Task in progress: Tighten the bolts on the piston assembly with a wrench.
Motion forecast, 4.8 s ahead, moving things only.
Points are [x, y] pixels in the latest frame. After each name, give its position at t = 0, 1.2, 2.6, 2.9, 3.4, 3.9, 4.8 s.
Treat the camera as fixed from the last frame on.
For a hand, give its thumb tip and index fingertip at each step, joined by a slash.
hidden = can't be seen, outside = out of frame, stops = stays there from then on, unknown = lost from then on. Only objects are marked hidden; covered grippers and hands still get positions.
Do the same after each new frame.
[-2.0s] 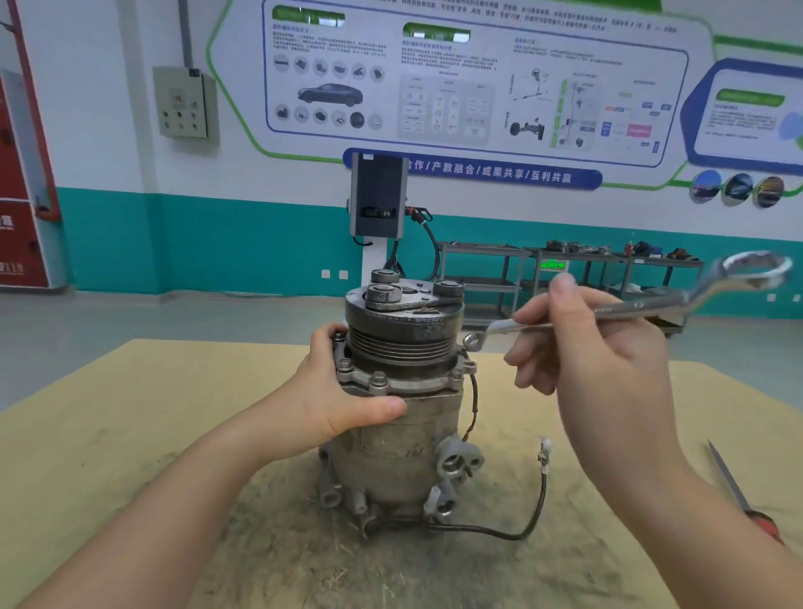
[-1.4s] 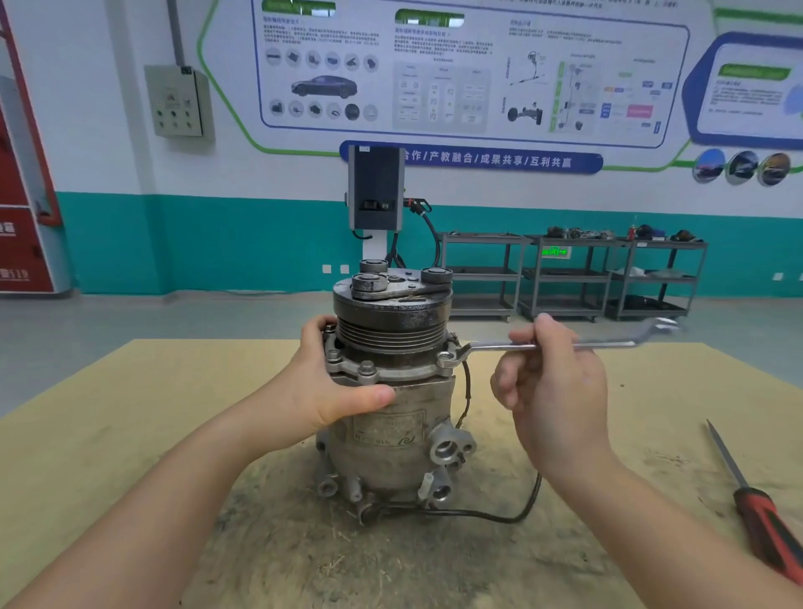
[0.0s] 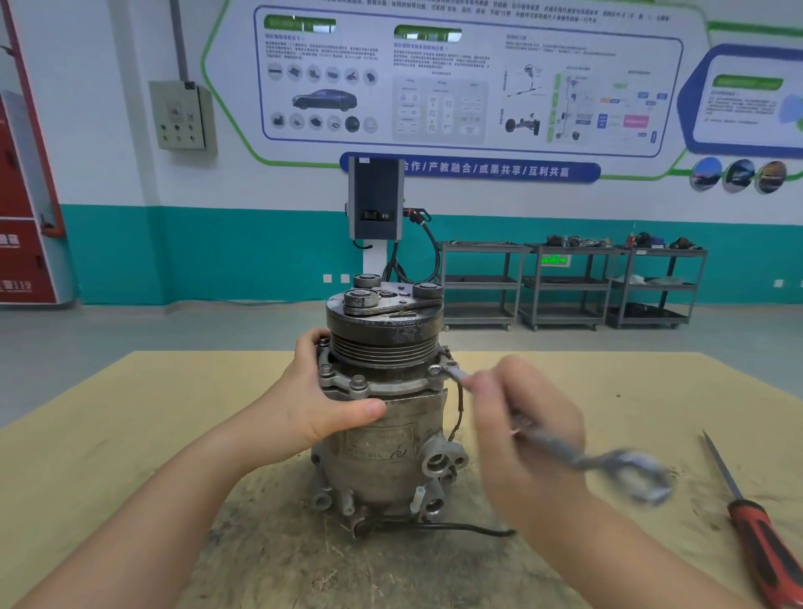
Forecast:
silver offset ring wrench: [540, 436] [553, 343] [440, 465] [577, 376] [547, 353] [573, 370] [537, 337]
metal piston compressor assembly with pulley: [383, 408] [375, 428] [376, 426] [377, 429] [375, 427] [370, 424] [369, 424]
left hand: [394, 403]/[338, 322] [328, 402]/[317, 364] [326, 393]/[318, 366] [324, 400]/[318, 367] [326, 393]/[324, 371] [327, 402]/[313, 365] [327, 398]/[311, 361]
right hand: [475, 364]/[477, 414] [543, 312]/[543, 312] [405, 413]/[415, 405] [543, 341]/[535, 345] [526, 341]/[538, 333] [539, 360]/[547, 357] [529, 322]/[533, 313]

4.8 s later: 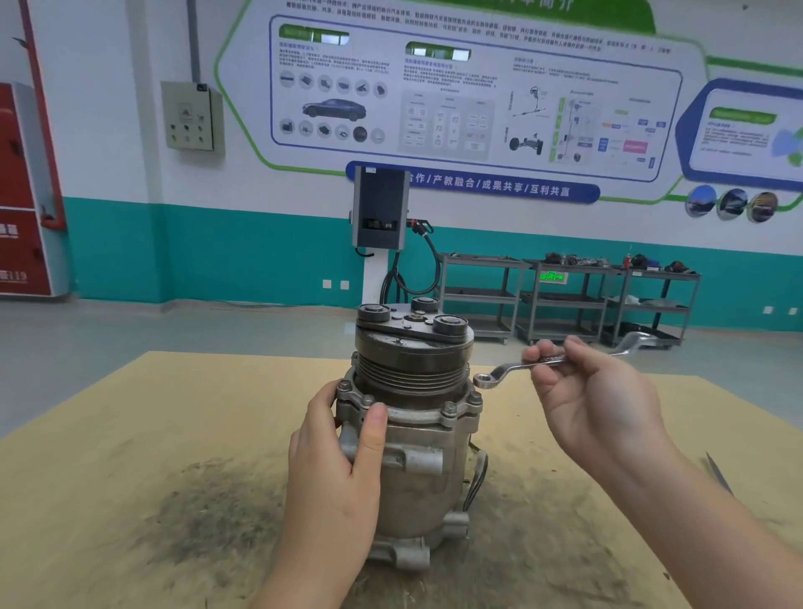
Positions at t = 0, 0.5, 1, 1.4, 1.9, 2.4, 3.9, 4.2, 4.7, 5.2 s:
silver offset ring wrench: [565, 359] [509, 355] [530, 501] [559, 369] [593, 429] [578, 374] [565, 454] [568, 362] [560, 371] [599, 402]
metal piston compressor assembly with pulley: [412, 436] [411, 436] [410, 435] [406, 434] [402, 430] [397, 429] [396, 432] [397, 433] [401, 431] [403, 432]
left hand: [376, 410]/[354, 373] [376, 412]/[355, 374] [377, 412]/[354, 374] [367, 410]/[357, 371] [355, 405]/[343, 358] [357, 399]/[353, 367] [354, 396]/[364, 372] [352, 395]/[363, 373] [356, 394]/[363, 363] [357, 398]/[367, 372]
right hand: [557, 344]/[562, 336] [511, 333]/[515, 339] [492, 447]/[478, 445] [553, 360]/[561, 341] [537, 388]/[530, 390] [557, 363]/[571, 345] [506, 386]/[514, 365] [547, 363]/[564, 333] [541, 364]/[557, 347] [539, 353]/[549, 340]

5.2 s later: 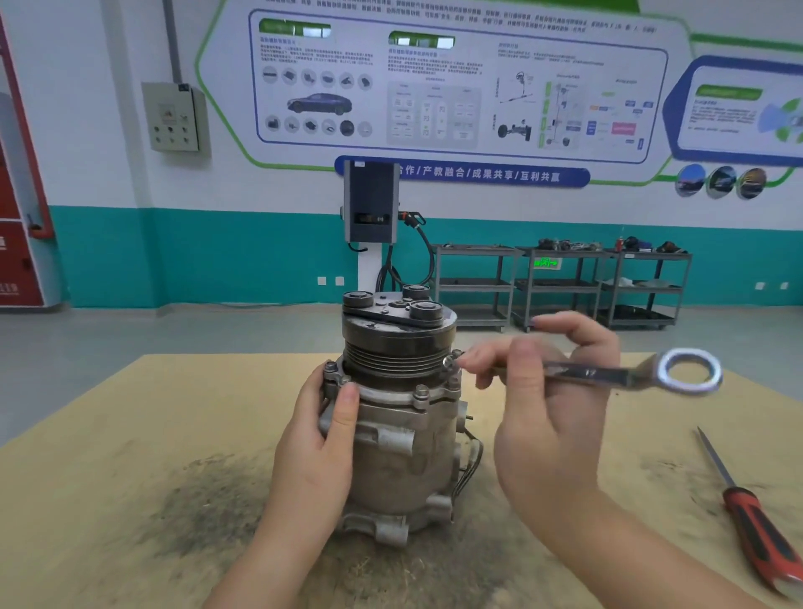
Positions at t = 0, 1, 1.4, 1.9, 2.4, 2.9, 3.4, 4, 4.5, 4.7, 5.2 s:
silver offset ring wrench: [577, 373] [517, 463] [574, 360] [547, 358] [594, 411] [583, 356] [621, 398] [595, 337] [537, 353] [558, 353] [393, 472]
metal piston compressor assembly with pulley: [397, 417] [397, 417] [398, 416] [398, 416] [399, 415] [421, 427] [414, 430] [416, 432] [410, 430] [407, 430] [397, 431]
left hand: [349, 386]/[359, 360] [349, 386]/[355, 361] [349, 386]/[356, 360] [348, 387]/[355, 356] [350, 383]/[358, 363] [416, 394]/[341, 338] [350, 372]/[349, 341] [428, 414]/[301, 350] [392, 411]/[349, 357] [391, 413]/[352, 359] [425, 425]/[349, 351]
right hand: [520, 331]/[528, 317] [476, 413]/[463, 407] [545, 355]/[567, 335] [529, 359]/[546, 344] [528, 365]/[545, 344] [562, 355]/[575, 330] [565, 362]/[587, 348] [543, 336]/[569, 309] [523, 349]/[535, 322] [560, 340]/[553, 341] [419, 422]/[409, 412]

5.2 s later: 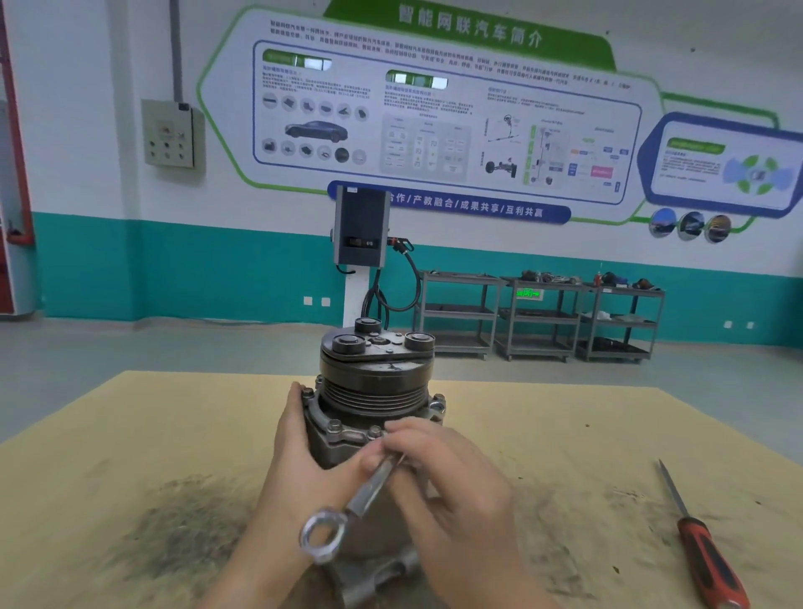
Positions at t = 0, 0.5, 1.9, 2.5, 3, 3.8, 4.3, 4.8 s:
silver offset ring wrench: [368, 492] [547, 412] [549, 413] [492, 459] [537, 406] [584, 415] [578, 442] [585, 426]
metal piston compressor assembly with pulley: [374, 455] [379, 459] [382, 473] stops
left hand: [400, 449]/[332, 377] [390, 455]/[333, 368] [379, 472]/[311, 374] [376, 454]/[308, 374] [382, 453]/[304, 373] unknown
right hand: [393, 446]/[385, 436] [532, 400]/[534, 396] [545, 395]/[539, 392] [441, 427]/[435, 416] [528, 387]/[528, 381] [567, 385]/[554, 378] [541, 401]/[521, 417] [555, 391]/[544, 393]

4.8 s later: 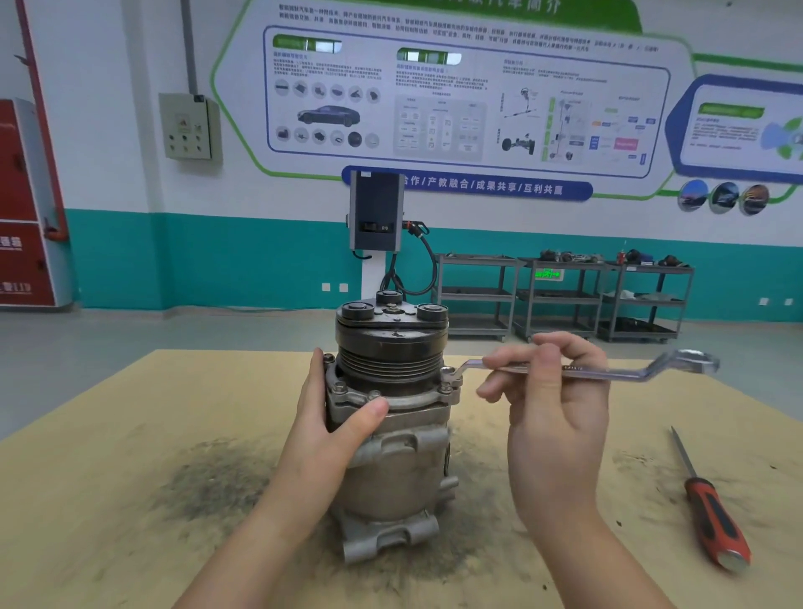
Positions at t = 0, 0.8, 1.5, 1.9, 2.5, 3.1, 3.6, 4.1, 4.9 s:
silver offset ring wrench: [577, 372] [468, 461] [541, 375] [507, 430] [543, 371] [527, 431] [533, 372] [545, 370] [558, 408]
left hand: [378, 399]/[319, 336] [385, 406]/[319, 338] [387, 401]/[376, 392] [381, 398]/[382, 390] [384, 394]/[373, 397] [387, 391]/[374, 394] [383, 394]/[383, 394] [377, 394]/[385, 403] [381, 390]/[377, 401]
right hand: [549, 341]/[538, 343] [416, 411]/[414, 412] [543, 353]/[522, 358] [461, 386]/[438, 390] [546, 348]/[527, 365] [460, 383]/[444, 390] [533, 349]/[519, 365] [547, 346]/[524, 361] [524, 363]/[489, 378]

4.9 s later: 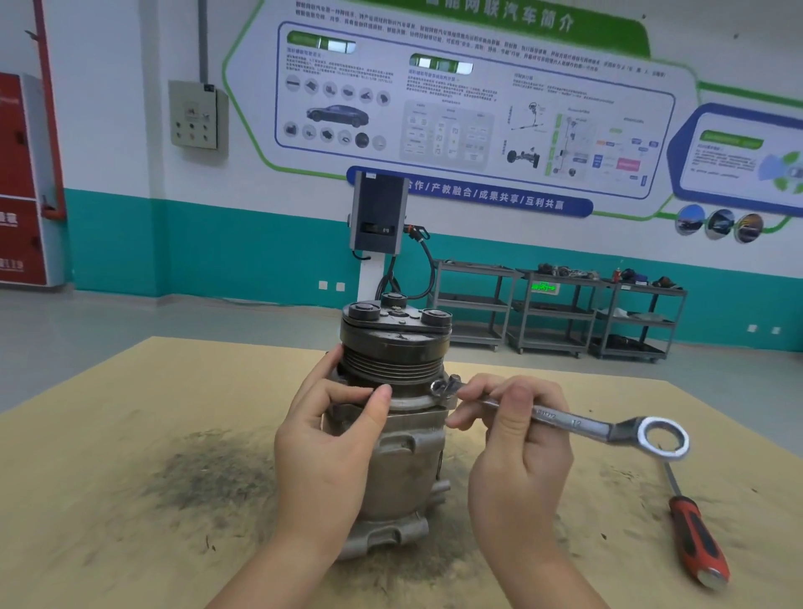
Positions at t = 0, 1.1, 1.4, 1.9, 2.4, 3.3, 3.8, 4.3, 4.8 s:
silver offset ring wrench: [558, 419] [474, 459] [587, 401] [530, 382] [555, 435] [538, 380] [599, 406] [562, 395] [464, 476]
left hand: [384, 391]/[379, 402] [386, 397]/[381, 397] [387, 396]/[379, 401] [382, 397]/[379, 405] [337, 371]/[333, 378] [376, 409]/[323, 341] [415, 419]/[330, 357] [349, 382]/[343, 386] [337, 383]/[347, 389]
right hand: [528, 374]/[493, 386] [434, 406]/[419, 410] [558, 356]/[520, 373] [530, 361]/[515, 368] [510, 389]/[482, 389] [528, 360]/[517, 360] [570, 370]/[561, 362] [548, 372]/[546, 374] [430, 420]/[420, 398]

